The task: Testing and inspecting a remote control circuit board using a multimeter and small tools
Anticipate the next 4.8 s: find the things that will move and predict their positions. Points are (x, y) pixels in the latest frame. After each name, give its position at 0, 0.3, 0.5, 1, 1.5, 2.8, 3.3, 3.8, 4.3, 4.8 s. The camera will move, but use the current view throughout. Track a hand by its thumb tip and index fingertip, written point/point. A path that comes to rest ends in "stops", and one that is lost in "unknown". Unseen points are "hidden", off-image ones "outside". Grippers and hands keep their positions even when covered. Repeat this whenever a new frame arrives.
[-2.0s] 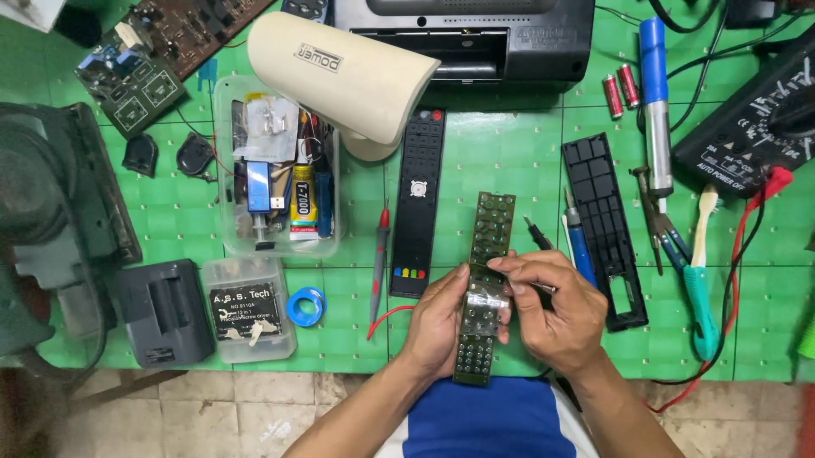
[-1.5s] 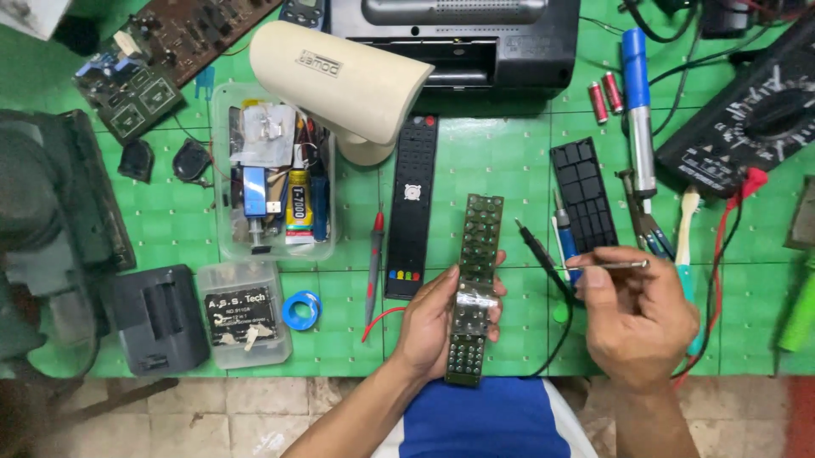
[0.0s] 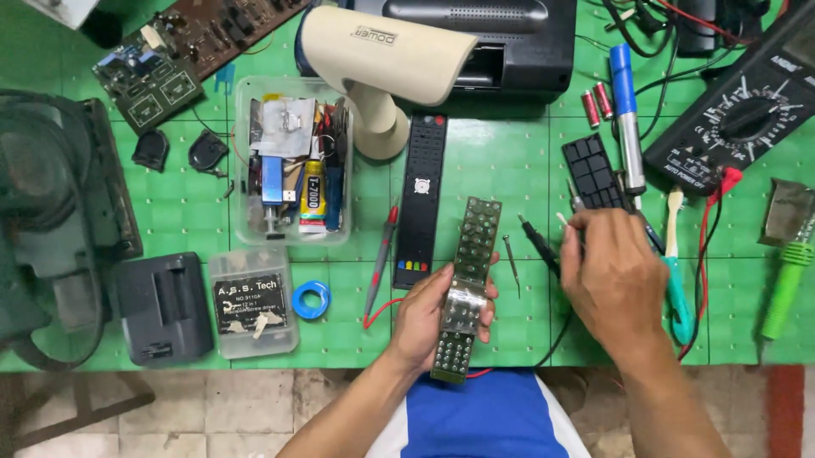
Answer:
white cotton swab: (563, 220) (508, 264) (487, 267) (488, 269) (489, 267) (506, 263) (500, 268) (521, 246) (514, 222) (540, 246)
left hand: (453, 266)/(494, 266) (457, 264)/(491, 272) (456, 264)/(486, 274) (460, 263)/(482, 284) (460, 263)/(482, 282) (457, 264)/(486, 279) (457, 262)/(490, 280) (452, 269)/(495, 259) (449, 273)/(480, 271) (453, 265)/(481, 258)
right hand: (575, 226)/(578, 227) (523, 264)/(509, 263) (497, 267)/(492, 265) (492, 264)/(490, 267) (493, 264)/(492, 264) (510, 260)/(507, 263) (507, 265)/(504, 269) (534, 247)/(531, 246) (526, 225)/(520, 219) (555, 252)/(549, 245)

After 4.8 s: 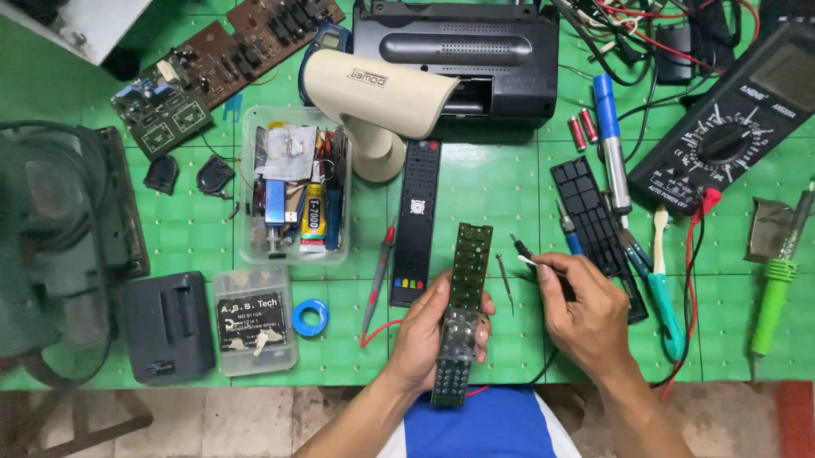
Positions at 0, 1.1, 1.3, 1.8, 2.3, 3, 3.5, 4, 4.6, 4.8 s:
long green remote circuit board: (462, 316) (489, 280) (491, 281) (493, 283) (493, 283) (450, 298) (420, 305) (406, 317) (406, 306) (404, 305)
black remote front cover with buttons: (416, 221) (416, 221) (416, 221) (416, 221) (416, 221) (416, 221) (416, 221) (410, 202) (445, 231) (446, 234)
left hand: (447, 282)/(474, 275) (505, 293)/(474, 252) (507, 294)/(475, 253) (508, 296)/(478, 253) (508, 296)/(479, 254) (451, 276)/(469, 251) (404, 272)/(445, 255) (387, 288)/(436, 270) (389, 276)/(437, 260) (387, 274)/(434, 257)
right hand: (545, 269)/(538, 262) (547, 277)/(528, 272) (544, 277)/(526, 271) (544, 277)/(526, 272) (544, 277)/(526, 271) (519, 279)/(514, 257) (507, 263)/(514, 252) (403, 189)/(450, 181) (432, 226)/(466, 180) (438, 229)/(463, 188)

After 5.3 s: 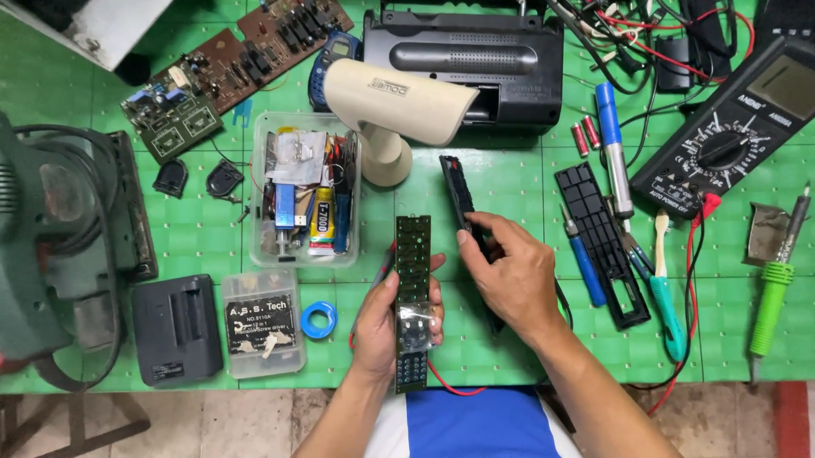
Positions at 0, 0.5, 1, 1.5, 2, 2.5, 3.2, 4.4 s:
long green remote circuit board: (413, 304) (413, 303) (428, 299) (435, 296) (436, 279) (445, 268) (442, 272) (402, 322)
black remote front cover with buttons: (471, 238) (476, 239) (500, 240) (511, 245) (529, 263) (514, 291) (489, 305) (452, 210)
left hand: (395, 273)/(441, 258) (396, 272)/(441, 258) (411, 266)/(460, 258) (418, 260)/(473, 252) (417, 249)/(464, 231) (422, 237)/(467, 221) (425, 245)/(478, 267) (376, 291)/(426, 267)
right hand: (464, 235)/(467, 218) (481, 229)/(475, 217) (522, 222)/(493, 219) (537, 228)/(497, 225) (560, 248)/(511, 243) (543, 266)/(487, 267) (517, 278)/(456, 286) (432, 220)/(453, 212)

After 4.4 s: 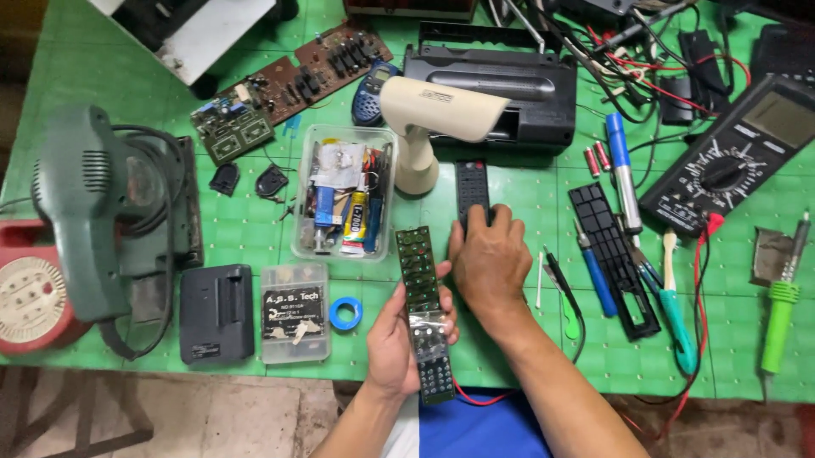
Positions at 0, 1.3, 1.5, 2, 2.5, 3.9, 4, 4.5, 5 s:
long green remote circuit board: (425, 314) (481, 330) (479, 337) (477, 350) stops
small metal screwdriver: (559, 305) (584, 246) (571, 243) (546, 253) (543, 247) stops
left hand: (403, 284)/(450, 266) (477, 289)/(482, 246) (477, 295)/(488, 250) (478, 304)/(493, 272) (477, 298)/(493, 266) stops
right hand: (456, 226)/(475, 220) (579, 261)/(574, 249) (565, 254)/(559, 250) (537, 262)/(541, 256) (529, 255)/(532, 251) stops

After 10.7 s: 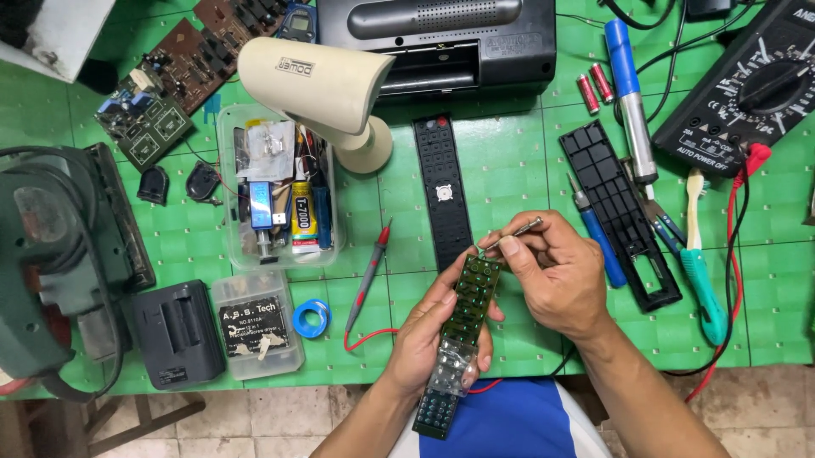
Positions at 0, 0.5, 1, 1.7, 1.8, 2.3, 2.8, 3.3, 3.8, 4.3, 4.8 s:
small metal screwdriver: (512, 235) (513, 234) (512, 234) (510, 238) (511, 238) (512, 237) (514, 235) (513, 235) (511, 238) (528, 235) (522, 237)
right hand: (506, 240)/(504, 234) (507, 239)/(507, 232) (505, 239)/(506, 232) (503, 243)/(502, 235) (505, 241)/(504, 236) (506, 241)/(505, 236) (508, 240)/(505, 233) (507, 239)/(507, 234) (506, 242)/(504, 236) (524, 237)/(524, 232) (518, 238)/(519, 233)

